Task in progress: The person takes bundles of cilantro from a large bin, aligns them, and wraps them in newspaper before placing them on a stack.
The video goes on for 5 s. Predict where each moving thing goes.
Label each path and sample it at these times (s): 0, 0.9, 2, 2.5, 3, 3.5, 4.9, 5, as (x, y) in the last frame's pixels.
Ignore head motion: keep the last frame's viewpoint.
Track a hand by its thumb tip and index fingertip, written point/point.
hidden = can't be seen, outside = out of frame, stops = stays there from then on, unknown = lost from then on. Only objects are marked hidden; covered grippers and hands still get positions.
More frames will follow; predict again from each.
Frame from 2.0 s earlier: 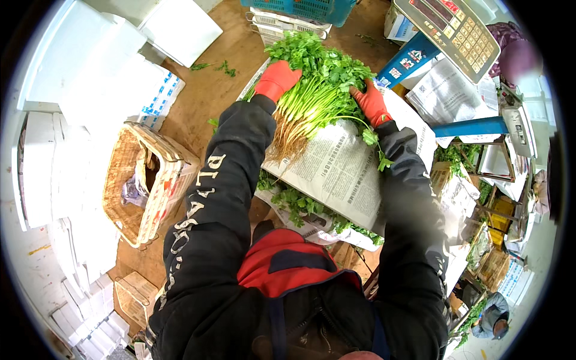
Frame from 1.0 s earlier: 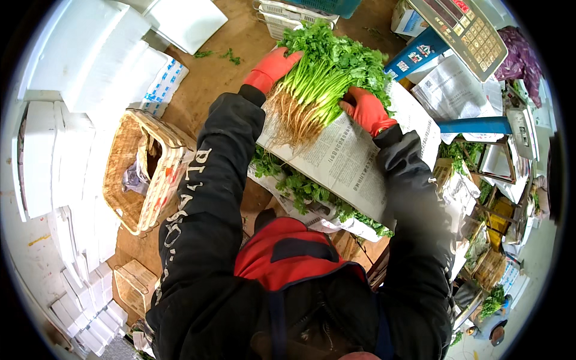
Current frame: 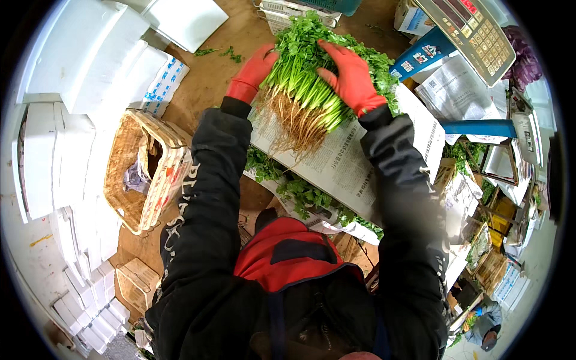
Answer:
cilantro bunch with roots: (315, 85) (401, 116) hidden hidden hidden hidden hidden hidden
cilantro bunch with roots: hidden hidden (209, 290) (204, 282) (205, 274) (206, 275) (207, 303) (206, 304)
left hand: (278, 54)/(275, 47) (408, 137)/(421, 123) (247, 287)/(246, 287) (205, 292)/(203, 296) (202, 270)/(197, 275) (202, 272)/(198, 277) (204, 290)/(194, 292) (205, 290)/(196, 292)
right hand: (323, 71)/(325, 49) (369, 267)/(376, 257) (195, 276)/(192, 281) (187, 268)/(184, 275) (187, 261)/(181, 271) (188, 265)/(185, 265) (206, 293)/(202, 287) (205, 295)/(203, 289)

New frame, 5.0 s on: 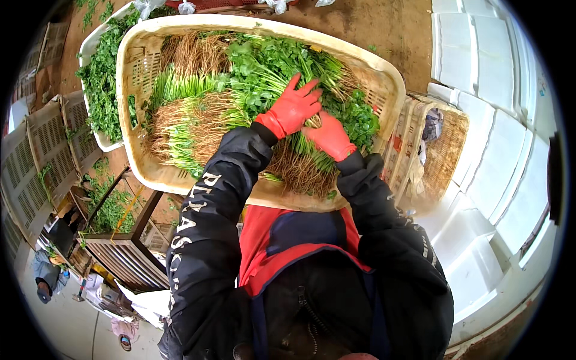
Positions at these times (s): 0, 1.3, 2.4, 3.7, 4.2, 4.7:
cilantro bunch with roots: (284, 79) (280, 80) (147, 253) (151, 244) stops
left hand: (303, 118)/(319, 102) (307, 90)/(303, 76) (117, 265)/(114, 253) (148, 251)/(138, 250) (152, 252)/(145, 251) (152, 252)/(137, 251)
right hand: (302, 129)/(308, 116) (311, 77)/(319, 57) (121, 252)/(118, 240) (120, 228)/(121, 221) (126, 232)/(124, 220) (122, 237)/(122, 226)

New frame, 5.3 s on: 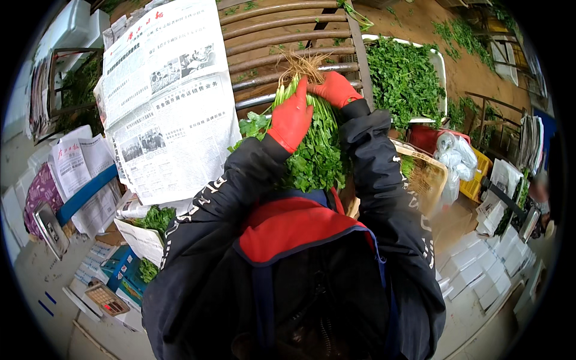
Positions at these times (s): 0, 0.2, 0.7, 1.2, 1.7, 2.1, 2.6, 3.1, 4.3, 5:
cilantro bunch with roots: (311, 128) (313, 126) (319, 124) (318, 123) (316, 123) (313, 117) (311, 117) (314, 114) (313, 117) (316, 121)
left hand: (309, 107)/(304, 80) (307, 109)/(300, 97) (321, 106)/(315, 108) (315, 112)/(305, 94) (301, 100)/(288, 83) (300, 99)/(287, 94) (301, 98)/(296, 89) (300, 92)/(292, 82) (296, 101)/(301, 89) (300, 110)/(298, 90)
right hand: (304, 86)/(318, 83) (315, 86)/(316, 82) (325, 89)/(317, 82) (317, 92)/(311, 86) (319, 91)/(317, 88) (309, 73)/(315, 69) (306, 74)/(305, 64) (301, 78)/(299, 72) (310, 78)/(306, 73) (309, 87)/(306, 84)

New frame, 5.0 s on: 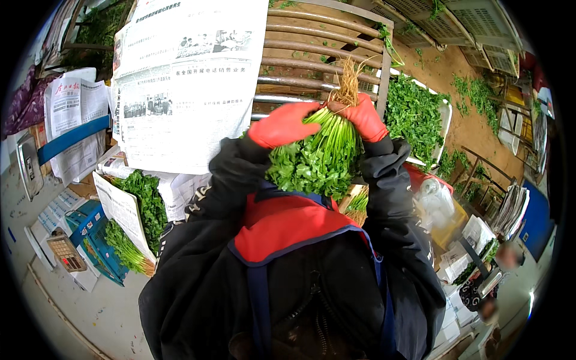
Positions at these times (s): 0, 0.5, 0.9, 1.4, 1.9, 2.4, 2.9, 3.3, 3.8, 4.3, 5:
cilantro bunch with roots: (326, 137) (328, 136) (325, 139) (360, 121) (404, 87) (324, 70) (320, 91) (317, 99) (180, 153) (119, 227) (128, 224)
left hand: (316, 122)/(319, 103) (340, 96)/(336, 87) (340, 90)/(338, 85) (296, 54)/(291, 40) (296, 103)/(301, 107) (323, 87)/(332, 89) (317, 100)/(305, 101) (318, 127)/(316, 122) (195, 205)/(182, 181) (118, 239)/(121, 237) (129, 236)/(129, 239)
right hand: (330, 104)/(328, 100) (328, 108)/(325, 95) (324, 109)/(323, 100) (398, 82)/(395, 78) (457, 69)/(449, 53) (343, 112)/(362, 95) (365, 127)/(369, 121) (329, 135)/(337, 128) (220, 172)/(222, 157) (120, 233)/(121, 218) (125, 225)/(126, 212)

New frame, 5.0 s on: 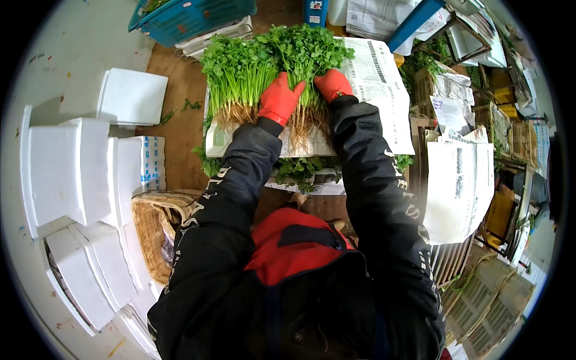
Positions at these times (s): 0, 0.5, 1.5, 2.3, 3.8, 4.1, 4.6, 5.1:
left hand: (303, 83)/(283, 74) (316, 81)/(321, 67) (344, 271)/(346, 272) (301, 268)/(303, 269) (287, 301)/(289, 303) (290, 306)/(286, 299) (289, 311)/(290, 309) (267, 293)/(284, 300)
right hand: (311, 75)/(325, 79) (340, 187)/(344, 167) (278, 295)/(286, 298) (273, 297)/(283, 299) (275, 301)/(281, 303) (272, 309)/(279, 312) (276, 310)/(281, 314) (272, 318)/(274, 320)

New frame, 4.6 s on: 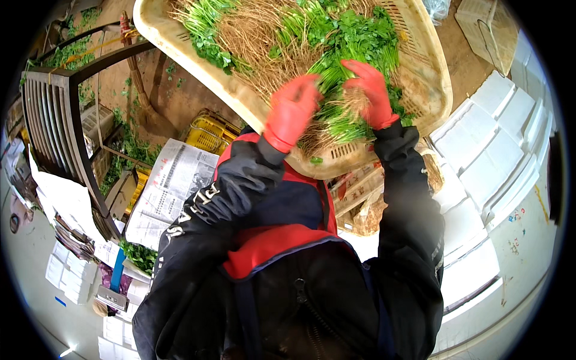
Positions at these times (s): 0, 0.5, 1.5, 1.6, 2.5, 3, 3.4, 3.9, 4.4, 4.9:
cilantro bunch with roots: (353, 63) (368, 63) (440, 84) (412, 70) (69, 106) (47, 130) (54, 117) (48, 124) (67, 114) (67, 111)
left hand: (319, 89)/(320, 79) (344, 100)/(332, 65) (341, 121)/(338, 95) (330, 127)/(330, 104) (61, 121)/(66, 112) (49, 124)/(47, 125) (60, 107)/(47, 118) (51, 118)/(40, 124) (75, 102)/(67, 94) (76, 106)/(70, 92)
right hand: (349, 91)/(346, 82) (374, 83)/(375, 76) (529, 118)/(507, 76) (512, 90)/(482, 52) (49, 73)/(57, 60) (48, 121)/(45, 121) (36, 100)/(36, 93) (44, 54)/(46, 47) (51, 79)/(54, 76) (49, 79)/(52, 76)

